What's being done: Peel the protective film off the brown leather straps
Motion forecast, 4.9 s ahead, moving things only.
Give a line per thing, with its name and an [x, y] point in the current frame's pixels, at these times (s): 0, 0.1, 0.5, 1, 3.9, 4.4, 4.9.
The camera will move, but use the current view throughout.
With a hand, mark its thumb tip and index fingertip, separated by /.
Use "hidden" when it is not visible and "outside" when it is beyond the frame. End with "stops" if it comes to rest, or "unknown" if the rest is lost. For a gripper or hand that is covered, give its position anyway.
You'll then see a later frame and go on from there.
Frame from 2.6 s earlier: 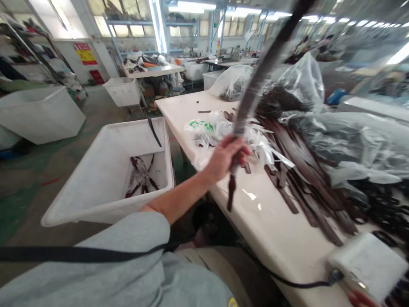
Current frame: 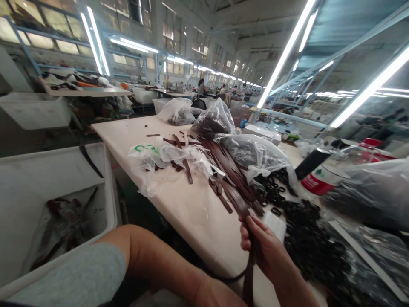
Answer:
brown leather strap: [250, 247] [260, 248] outside outside [238, 293] [244, 274] [241, 278]
small brown leather loop: hidden hidden hidden hidden [183, 186] [218, 238] [224, 251]
right hand: [246, 220]/[240, 222] [256, 237]/[250, 244] unknown

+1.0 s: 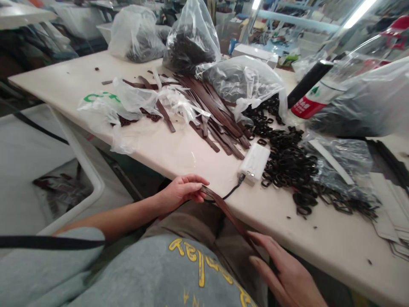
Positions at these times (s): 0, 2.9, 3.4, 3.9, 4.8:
brown leather strap: [246, 235] [224, 208] [228, 195] [226, 198] [222, 192]
small brown leather loop: hidden [161, 134] [204, 174] [211, 182] [213, 182]
left hand: [203, 186]/[207, 184] [160, 131]/[162, 133] [205, 172]/[205, 167] [212, 179]/[214, 170] [214, 181]/[214, 168]
right hand: [256, 254]/[250, 233] [216, 202]/[213, 199] [220, 188]/[218, 189] [223, 192]/[219, 192] [225, 194]/[221, 196]

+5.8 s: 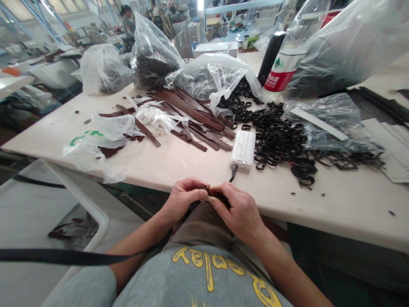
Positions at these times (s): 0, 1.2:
brown leather strap: [221, 198] [212, 207]
small brown leather loop: [208, 191] [208, 204]
left hand: [207, 192]/[205, 187] [205, 206]/[203, 198]
right hand: [212, 196]/[211, 195] [212, 211]/[216, 220]

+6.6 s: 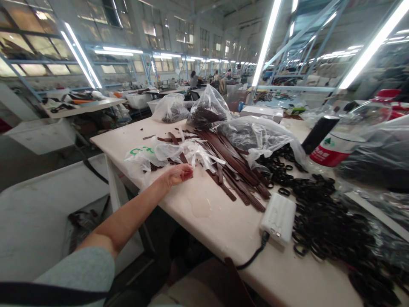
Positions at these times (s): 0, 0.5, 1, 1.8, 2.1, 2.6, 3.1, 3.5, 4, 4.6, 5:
brown leather strap: hidden hidden [249, 285] [224, 262] [226, 258] [231, 254] [229, 252] [229, 251] [225, 235] [239, 238] [237, 231]
clear plastic film sleeve: [192, 160] [199, 184] [203, 185] [208, 189] [214, 188] [213, 187] [210, 185] [206, 184] [212, 192] [225, 199] [231, 196]
left hand: [194, 170]/[192, 168] [202, 198]/[208, 199] [210, 199]/[207, 203] [211, 198]/[206, 199] [214, 199]/[212, 199] [215, 203]/[212, 199] [214, 204]/[210, 198] [212, 203]/[208, 196] [221, 212]/[218, 205] [240, 242]/[241, 237] [240, 230]/[244, 231]

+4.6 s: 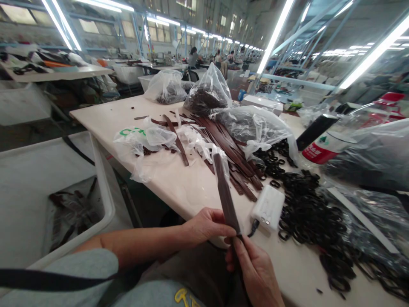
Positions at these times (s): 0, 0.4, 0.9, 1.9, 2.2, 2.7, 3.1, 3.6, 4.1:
brown leather strap: [234, 225] [233, 220] [232, 229] [241, 224] [240, 236] [240, 237] [241, 262] [256, 291] [238, 263]
clear plastic film sleeve: [224, 189] [230, 186] [226, 200] [235, 207] [237, 225] [241, 238] [235, 245] [250, 277] [244, 274]
left hand: [238, 231]/[237, 225] [238, 220]/[240, 219] [224, 191]/[229, 193] [243, 230]/[241, 234] [237, 212]/[239, 215] [243, 229]/[245, 223] [225, 204]/[223, 208] [238, 234]/[236, 238] [231, 233]/[220, 235]
right hand: [233, 238]/[225, 247] [234, 236]/[224, 243] [234, 244]/[223, 249] [242, 241]/[234, 250] [238, 243]/[231, 250] [240, 241]/[231, 247] [242, 281]/[238, 286] [273, 306]/[259, 296] [247, 273]/[248, 296]

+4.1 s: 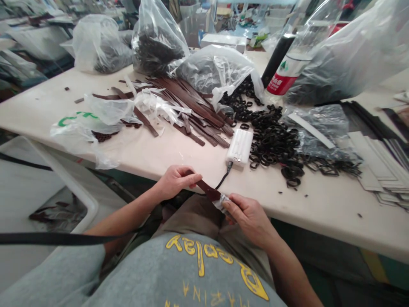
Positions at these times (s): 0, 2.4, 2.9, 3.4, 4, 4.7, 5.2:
brown leather strap: [216, 197] hidden hidden [236, 202] [224, 194] [221, 199] [229, 200]
small brown leather loop: hidden hidden [134, 121] [158, 145] [201, 179] [208, 184] [214, 190]
left hand: [204, 177]/[198, 184] [143, 137]/[143, 142] [137, 126]/[140, 123] [154, 144]/[158, 140] [202, 176]/[205, 176] [208, 179]/[211, 179] [215, 192]/[217, 188]

